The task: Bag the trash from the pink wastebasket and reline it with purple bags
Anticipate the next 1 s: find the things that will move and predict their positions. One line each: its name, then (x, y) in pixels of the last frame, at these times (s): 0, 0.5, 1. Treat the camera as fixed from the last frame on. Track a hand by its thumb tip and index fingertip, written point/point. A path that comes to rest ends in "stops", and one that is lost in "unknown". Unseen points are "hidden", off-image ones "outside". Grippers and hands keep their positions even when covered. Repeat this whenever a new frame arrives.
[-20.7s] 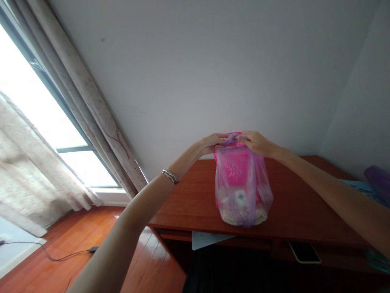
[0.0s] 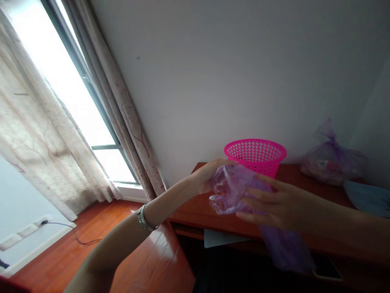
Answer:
empty purple bin liner: (256, 203) (240, 203) (246, 197)
left hand: (238, 165)/(235, 177) (223, 161)/(225, 173) (201, 167)/(206, 165)
right hand: (259, 217)/(240, 219) (278, 203)/(262, 200) (283, 193)/(266, 192)

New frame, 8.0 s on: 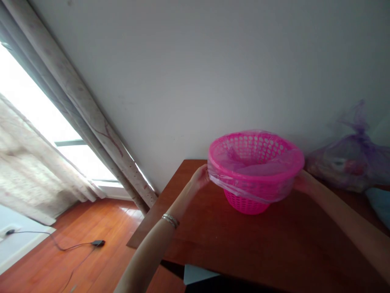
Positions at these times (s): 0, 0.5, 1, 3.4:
empty purple bin liner: (255, 169) (254, 174) (253, 180) (253, 182)
left hand: (211, 165)/(215, 164) (214, 182)/(215, 176) (210, 200)/(211, 191) (199, 163)/(201, 160)
right hand: (281, 167)/(278, 165) (283, 192)/(285, 188) (289, 203)/(289, 198) (306, 157)/(303, 152)

